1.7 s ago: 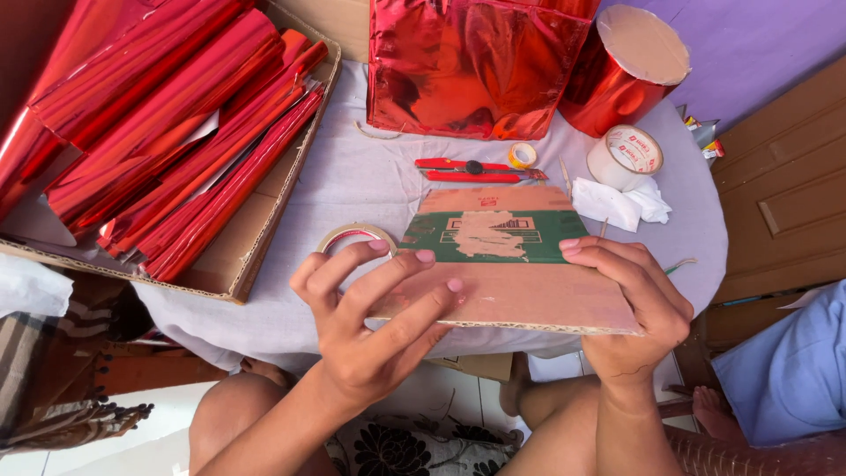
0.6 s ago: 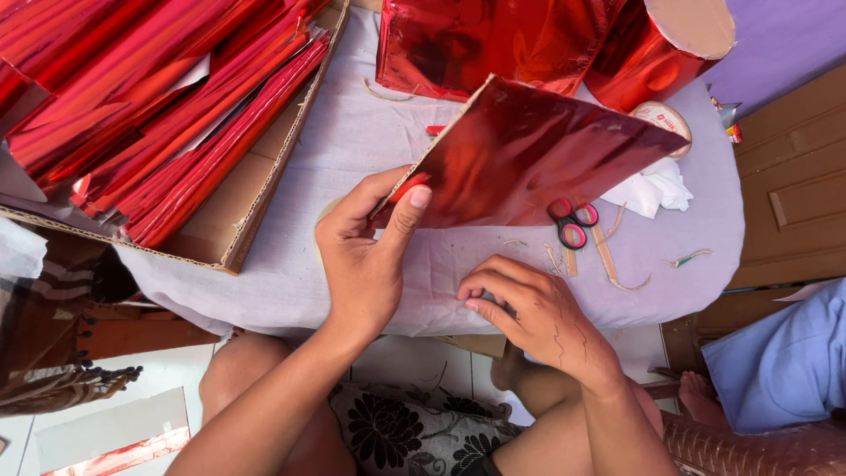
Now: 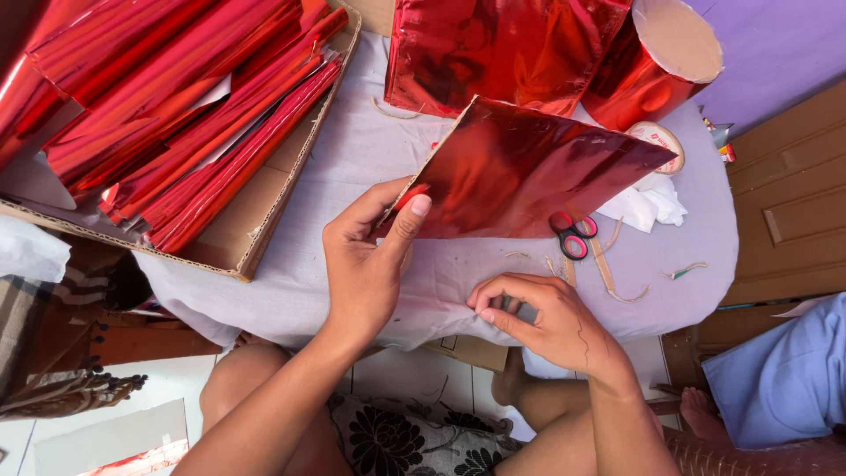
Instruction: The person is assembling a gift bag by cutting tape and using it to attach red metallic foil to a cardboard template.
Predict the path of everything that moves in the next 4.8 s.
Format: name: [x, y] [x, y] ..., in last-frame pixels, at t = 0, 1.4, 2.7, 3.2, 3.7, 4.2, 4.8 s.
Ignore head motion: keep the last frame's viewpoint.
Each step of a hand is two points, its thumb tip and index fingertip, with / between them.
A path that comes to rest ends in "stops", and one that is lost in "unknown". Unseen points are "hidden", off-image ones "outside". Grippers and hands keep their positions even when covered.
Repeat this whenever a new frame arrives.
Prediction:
cardboard panel with red foil on one side: [522, 172] [574, 329] [576, 282] [572, 278] [565, 277] [552, 268] [515, 238]
left hand: [426, 199]/[432, 182] [539, 304]/[538, 283] [572, 304]/[608, 276] [578, 310]/[617, 283] [582, 320]/[602, 302] [580, 334]/[623, 308] [534, 274]/[544, 260]
right hand: [485, 309]/[482, 313] [653, 358]/[675, 338] [614, 357]/[660, 343] [624, 329]/[654, 318] [643, 357]/[655, 337] [614, 348]/[609, 328] [536, 314]/[539, 312]

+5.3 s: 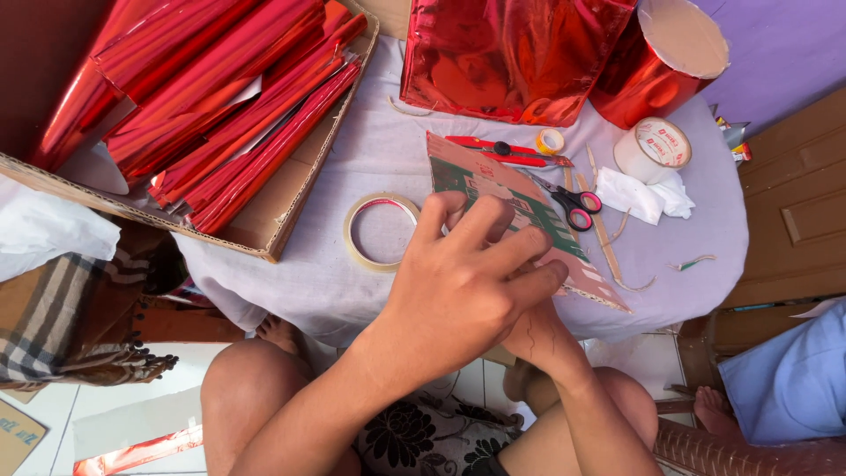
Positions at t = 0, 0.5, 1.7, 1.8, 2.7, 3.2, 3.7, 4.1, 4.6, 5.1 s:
cardboard panel with red foil on one side: [513, 212] [515, 217] [542, 228] [536, 228] [527, 226] [524, 218] [548, 231] [584, 212] [532, 177] [506, 207]
left hand: [545, 273]/[557, 258] [534, 281]/[550, 263] [546, 275]/[577, 255] [544, 278]/[577, 257] [545, 270]/[574, 253] [549, 272]/[574, 255] [577, 351]/[625, 278] [488, 209]/[451, 113] [428, 175]/[431, 176] [427, 182]/[434, 122]
right hand: [492, 304]/[494, 292] [493, 292]/[490, 284] [637, 303]/[651, 286] [623, 300]/[633, 285] [669, 333]/[604, 282] [584, 297]/[593, 274] [608, 293]/[606, 266] [688, 292]/[669, 297] [631, 232]/[621, 209] [621, 233]/[608, 199]

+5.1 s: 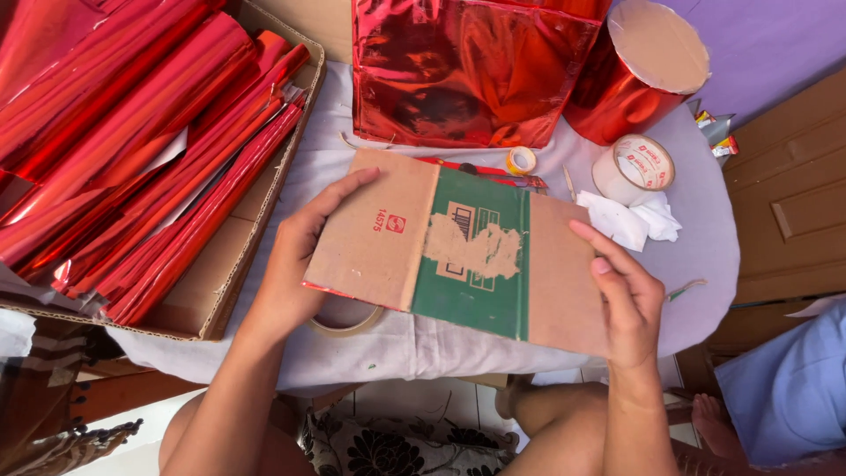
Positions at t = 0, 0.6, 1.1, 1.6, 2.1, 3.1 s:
cardboard panel with red foil on one side: [465, 254] [442, 227] [416, 251] [417, 256] [408, 256] [408, 256]
left hand: [373, 235]/[377, 166] [361, 217]/[356, 170] [377, 245]/[391, 217] [348, 226]/[325, 246] [251, 232]/[231, 225] [228, 236]/[212, 236]
right hand: [597, 268]/[581, 230] [559, 288]/[537, 256] [481, 363]/[464, 302] [452, 349]/[443, 308] [399, 334]/[384, 315] [261, 241]/[213, 204]

